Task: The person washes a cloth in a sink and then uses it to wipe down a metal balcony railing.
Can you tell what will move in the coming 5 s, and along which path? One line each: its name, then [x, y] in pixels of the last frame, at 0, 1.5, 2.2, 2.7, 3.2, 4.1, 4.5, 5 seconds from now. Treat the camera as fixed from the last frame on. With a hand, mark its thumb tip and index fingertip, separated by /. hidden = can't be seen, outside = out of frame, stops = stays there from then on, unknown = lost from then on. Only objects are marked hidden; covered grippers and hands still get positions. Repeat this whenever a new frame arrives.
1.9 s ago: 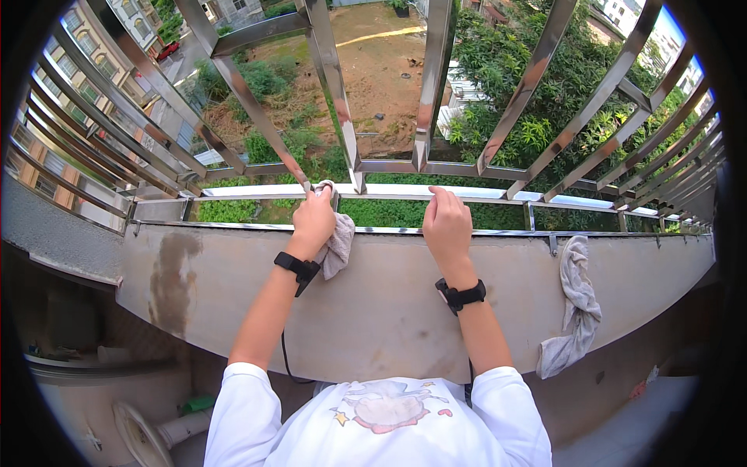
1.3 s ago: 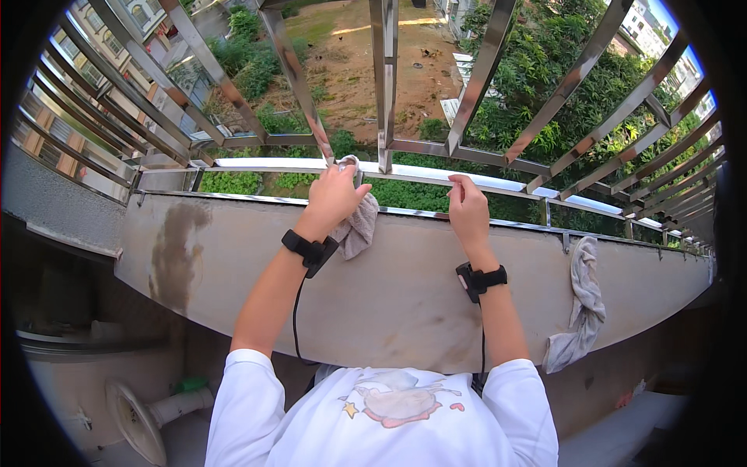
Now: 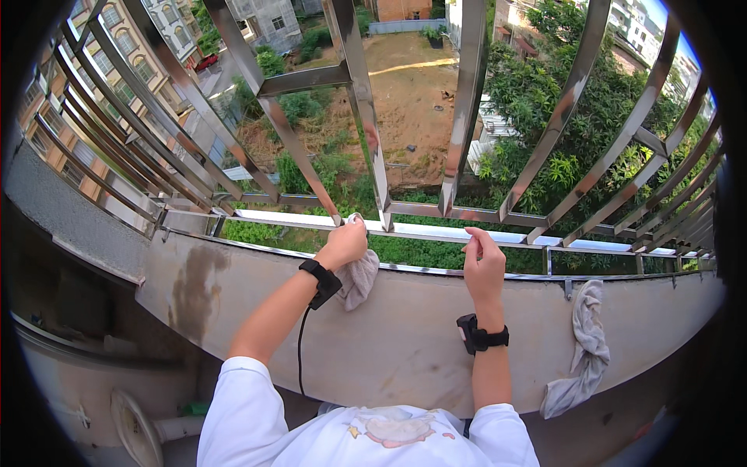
small beige terry cloth: [358, 276] [356, 276] [346, 257] [349, 258] [347, 257] [357, 262] [355, 267] [362, 271]
left hand: [360, 238]/[359, 228] [365, 236]/[363, 226] [362, 220]/[365, 209] [363, 216]/[368, 204] [362, 219]/[369, 201] [365, 233]/[365, 220] [368, 234]/[371, 220] [369, 239]/[382, 224]
right hand: [475, 241]/[470, 231] [525, 248]/[520, 234] [566, 421]/[566, 407] [406, 449]/[415, 437] outside/[422, 462] outside [410, 458]/[420, 455] outside

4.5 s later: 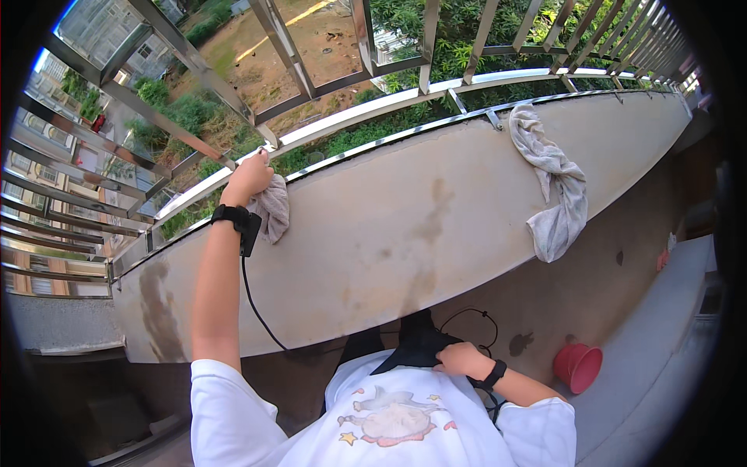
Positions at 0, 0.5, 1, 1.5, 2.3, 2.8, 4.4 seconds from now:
small beige terry cloth: [272, 207] [280, 206] [283, 205] [280, 204] [285, 208] [263, 211] [320, 172]
left hand: [266, 169]/[265, 156] [269, 172]/[276, 154] [272, 169]/[275, 151] [267, 169]/[271, 147] [269, 176]/[268, 165] [299, 163]/[294, 153] [372, 124]/[377, 103]
right hand: [438, 370]/[446, 363] [455, 382]/[464, 383] [445, 344]/[443, 341] [433, 349]/[425, 347] [441, 320]/[432, 319] [455, 294]/[446, 294] [538, 266]/[525, 267]

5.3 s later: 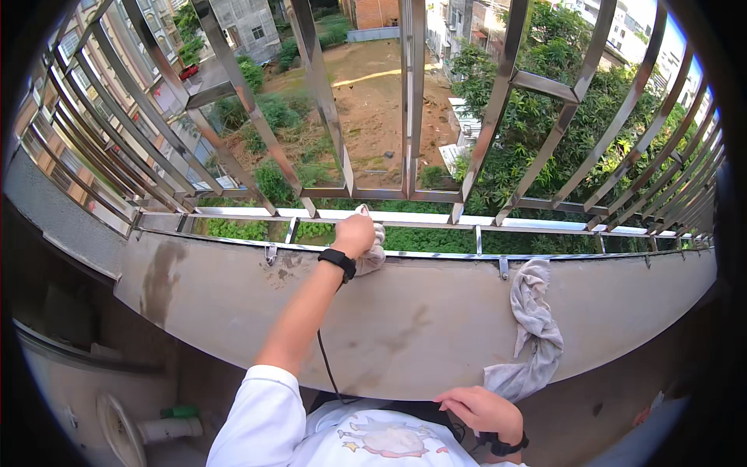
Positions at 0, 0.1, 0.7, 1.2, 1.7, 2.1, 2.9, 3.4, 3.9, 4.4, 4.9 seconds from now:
small beige terry cloth: [372, 251] [343, 246] [361, 253] [335, 250] [372, 252] [338, 236] [403, 237] [440, 300] [337, 386] [401, 415] [666, 375]
long pale grey rag: [536, 332] [536, 332] [536, 332] [536, 332] [536, 332] [536, 332] [536, 332] [536, 332] [536, 332] [536, 332] [525, 352]
left hand: [370, 233]/[369, 223] [336, 234]/[329, 216] [415, 235]/[421, 213] [384, 237]/[381, 234] [363, 226]/[367, 217] [373, 230]/[369, 210] [443, 243]/[442, 223] [437, 283]/[465, 218] [365, 411]/[347, 329] [403, 399]/[409, 343] [546, 345]/[556, 313]
right hand: [447, 404]/[438, 399] [446, 403]/[437, 398] [449, 405]/[437, 400] [458, 403]/[448, 399] [465, 403]/[454, 401] [465, 404]/[455, 399] [463, 430]/[454, 423] [489, 401]/[494, 378] [388, 428]/[396, 409] [446, 438]/[451, 429] unknown

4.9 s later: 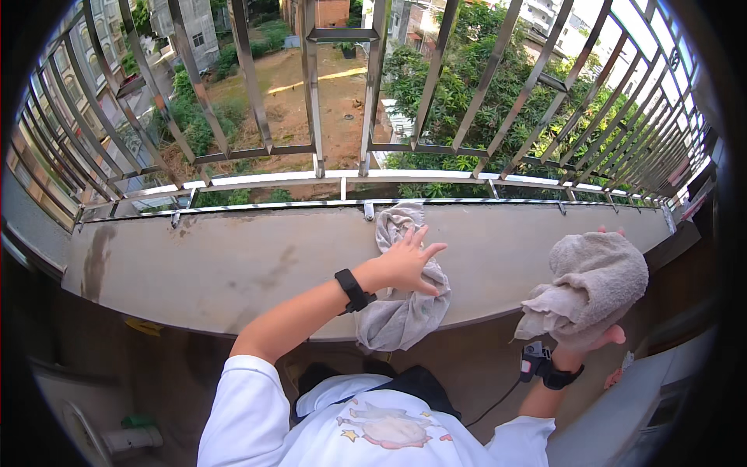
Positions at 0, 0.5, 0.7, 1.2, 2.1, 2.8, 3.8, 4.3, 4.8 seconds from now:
small beige terry cloth: [587, 286] [585, 207] [521, 163] [342, 177] [360, 180] [335, 184] [386, 178] [358, 199] [395, 182]
long pale grey rag: [409, 292] [339, 288] [281, 285] [272, 270] stops
left hand: [431, 283]/[436, 250] [298, 241]/[310, 228] [212, 226]/[218, 209] [280, 260]/[282, 232] [291, 240]/[302, 222] [336, 116]/[316, 100] [326, 119]/[316, 107] [319, 120]/[309, 106] [315, 120]/[307, 108]
right hand: [627, 337]/[618, 238] [619, 220]/[584, 159] [536, 171]/[507, 138] [351, 194]/[344, 179] [362, 198]/[363, 194] [343, 197]/[344, 195] [400, 192]/[393, 185] [373, 207]/[371, 202] [405, 196]/[404, 191]

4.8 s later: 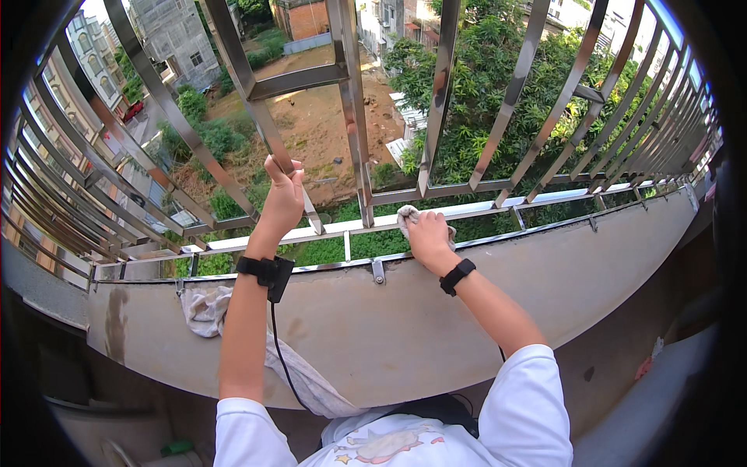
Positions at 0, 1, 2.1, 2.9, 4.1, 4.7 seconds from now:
small beige terry cloth: [406, 218] [461, 211] [386, 218] [465, 206] [486, 214] [526, 213]
left hand: [299, 173]/[286, 160] [296, 171]/[286, 160] [293, 170]/[283, 155] [294, 174]/[285, 164] [290, 170]/[278, 160] [426, 190]/[409, 154]
right hand: [419, 234]/[417, 228] [471, 230]/[461, 209] [396, 243]/[396, 233] [464, 227]/[466, 213] [497, 233]/[487, 212] [529, 225]/[523, 206]

